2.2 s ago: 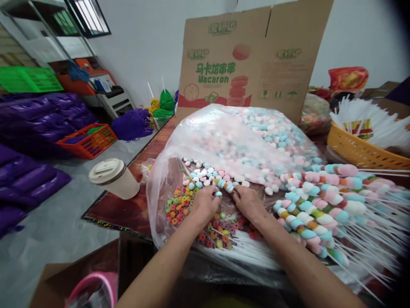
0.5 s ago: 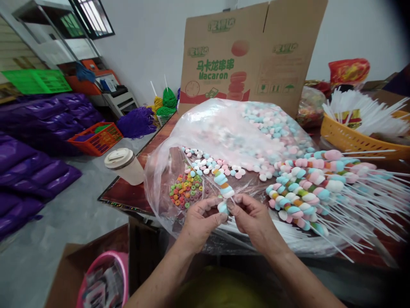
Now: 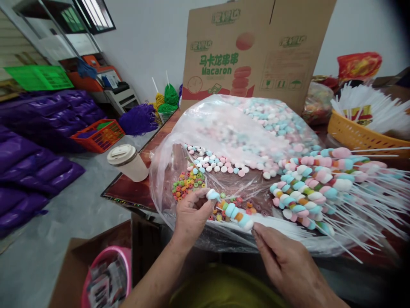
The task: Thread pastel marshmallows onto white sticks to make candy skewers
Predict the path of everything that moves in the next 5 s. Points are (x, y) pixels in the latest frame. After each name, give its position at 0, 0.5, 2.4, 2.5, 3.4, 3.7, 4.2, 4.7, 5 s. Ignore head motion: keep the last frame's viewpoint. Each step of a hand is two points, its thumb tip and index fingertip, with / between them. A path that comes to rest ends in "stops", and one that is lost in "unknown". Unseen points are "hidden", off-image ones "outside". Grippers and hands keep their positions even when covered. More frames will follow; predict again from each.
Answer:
left hand: (216, 200)/(214, 193) (215, 208)/(218, 198) (197, 181)/(199, 183) (202, 174)/(203, 176) unknown
right hand: (256, 239)/(248, 234) (251, 237)/(244, 240) (245, 185)/(247, 192) (244, 179)/(245, 185) (250, 162)/(252, 163) (260, 214)/(265, 223) (236, 208)/(238, 217) (244, 208)/(245, 218) (242, 200)/(245, 208)

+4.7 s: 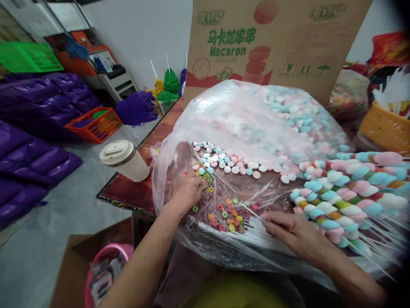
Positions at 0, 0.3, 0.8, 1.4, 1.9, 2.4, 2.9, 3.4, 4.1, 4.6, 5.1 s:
white skewer stick: (252, 212) (256, 205) (222, 182) (244, 198) (233, 204) (253, 174) (277, 180) (250, 205) (268, 213) (261, 221) (272, 211)
pink marshmallow: hidden hidden hidden hidden hidden hidden (266, 183) (247, 196) (245, 215) (239, 214) (245, 232)
left hand: (203, 186)/(202, 190) (200, 182)/(199, 188) (203, 187)/(203, 187) (203, 194)/(202, 191) (228, 208)/(229, 212) (204, 192)/(203, 190) (245, 175)/(249, 177) (243, 207)/(249, 203) (249, 224)/(233, 196) (247, 222)/(236, 208) (248, 235)/(242, 222)
right hand: (266, 222)/(267, 233) (264, 213)/(267, 222) (228, 191)/(226, 194) (230, 191)/(231, 187) (230, 215)/(224, 207) (251, 178)/(249, 180) (264, 182)/(265, 188) (255, 210)/(244, 199) (254, 218)/(248, 217) (246, 213)/(249, 212) (269, 193)/(261, 194)

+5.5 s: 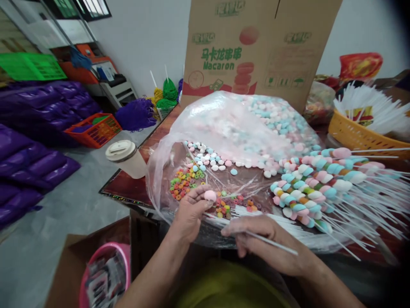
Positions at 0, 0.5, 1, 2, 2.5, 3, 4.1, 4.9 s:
white skewer stick: (266, 240) (235, 235) (245, 204) (228, 216) (228, 218) (236, 216) (225, 215) (229, 208)
pink marshmallow: (210, 196) (203, 193) (213, 199) (210, 202) (215, 205) (230, 212) (220, 213) (226, 206)
left hand: (214, 201)/(209, 190) (206, 198)/(201, 188) (218, 206)/(214, 197) (215, 206)/(213, 200) (217, 211)/(219, 204) (220, 211)/(220, 197) (205, 207)/(207, 205) (195, 192)/(198, 192)
right hand: (243, 231)/(228, 232) (254, 252)/(225, 228) (243, 224)/(229, 211) (246, 234)/(232, 216) (252, 240)/(234, 218) (244, 223)/(238, 223) (231, 222)/(226, 225) (231, 212)/(230, 219)

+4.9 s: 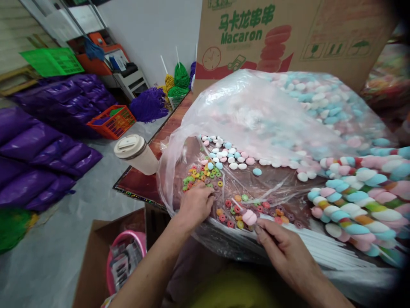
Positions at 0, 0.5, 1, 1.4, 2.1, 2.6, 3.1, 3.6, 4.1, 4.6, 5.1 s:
white skewer stick: (254, 222) (243, 223) (249, 211) (270, 169) (263, 188) (260, 199) (257, 200) (267, 229) (263, 229) (253, 228) (266, 219)
pink marshmallow: (250, 218) (240, 220) (246, 208) (267, 167) (260, 185) (257, 194) (254, 194) (268, 229) (263, 228) (251, 225) (268, 221)
blue and white marshmallow: hidden hidden hidden (243, 164) (248, 189) (248, 204) (246, 206) (238, 206) (237, 206) (240, 214) (256, 204)
orange candy ring: hidden (220, 204) (240, 199) hidden hidden hidden hidden (258, 221) (253, 220) (258, 217) (262, 214)
left hand: (210, 195)/(213, 195) (222, 207)/(219, 203) (232, 202)/(239, 202) (238, 168)/(241, 169) (248, 197)/(242, 190) (252, 209)/(254, 201) (257, 217)/(251, 204) (245, 215)/(241, 202) (238, 215)/(241, 206) (239, 222)/(246, 217) (239, 207)/(240, 196)
right hand: (257, 228)/(256, 235) (253, 233)/(245, 233) (258, 220)/(249, 224) (267, 176)/(265, 179) (260, 196)/(259, 197) (260, 210)/(254, 210) (258, 208)/(256, 211) (281, 244)/(274, 250) (281, 247)/(269, 244) (267, 244)/(255, 238) (270, 245)/(264, 243)

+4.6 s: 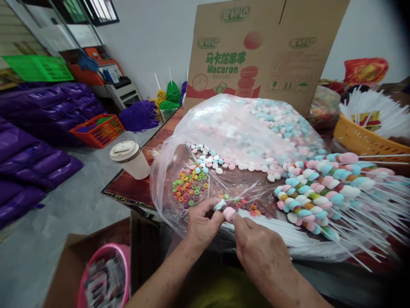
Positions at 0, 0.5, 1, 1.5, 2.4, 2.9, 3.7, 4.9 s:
white skewer stick: (231, 216) (241, 208) (234, 217) (234, 201) (221, 212) (223, 227) (224, 213) (220, 213)
pink marshmallow: (229, 214) (242, 210) (233, 215) (235, 201) (223, 214) (226, 229) (227, 215) (224, 216)
blue and white marshmallow: (220, 205) (233, 198) (230, 196) (228, 195) (214, 207) (216, 221) (218, 207) (213, 208)
orange candy ring: (234, 207) (238, 204) (235, 201) (232, 199) (218, 211) (221, 225) (223, 211) (219, 212)
green candy ring: hidden hidden hidden hidden (197, 196) (202, 210) (214, 203) (208, 203)
left hand: (220, 211)/(225, 208) (218, 195)/(221, 190) (224, 193)/(228, 201) (200, 188)/(199, 183) (202, 196)/(199, 195) (201, 211)/(205, 205) (197, 207)/(203, 201) (202, 196)/(202, 193)
right hand: (240, 226)/(233, 224) (243, 227)/(240, 229) (232, 225)/(228, 230) (235, 208)/(236, 214) (233, 222)/(229, 228) (237, 235)/(230, 236) (231, 222)/(228, 228) (232, 224)/(226, 226)

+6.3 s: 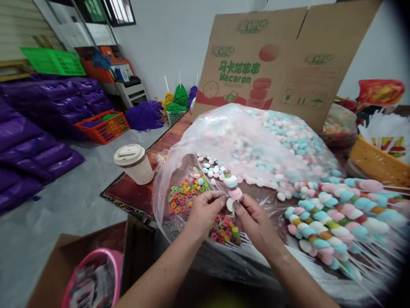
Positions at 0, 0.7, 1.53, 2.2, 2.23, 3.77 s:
white skewer stick: (235, 193) (253, 218) (246, 242) (238, 237) (237, 237) hidden
pink marshmallow: (235, 194) (254, 220) (249, 246) (241, 242) (240, 242) hidden
blue and white marshmallow: (231, 181) (243, 204) (237, 230) (231, 227) (230, 227) hidden
white and blue marshmallow: (230, 204) (223, 214) (226, 214) (222, 214) (222, 214) hidden
orange candy ring: (233, 188) (249, 212) (243, 237) (236, 234) (235, 234) hidden
green candy ring: (228, 175) (239, 196) (232, 222) (226, 219) (225, 219) hidden
left hand: (227, 197)/(227, 198) (229, 220)/(224, 206) (223, 223)/(230, 212) (221, 200)/(225, 206) (222, 200)/(227, 207) (216, 189)/(218, 184)
right hand: (236, 204)/(228, 202) (257, 238)/(253, 241) (267, 266)/(253, 256) (252, 257)/(243, 257) (252, 258)/(242, 257) (267, 226)/(269, 234)

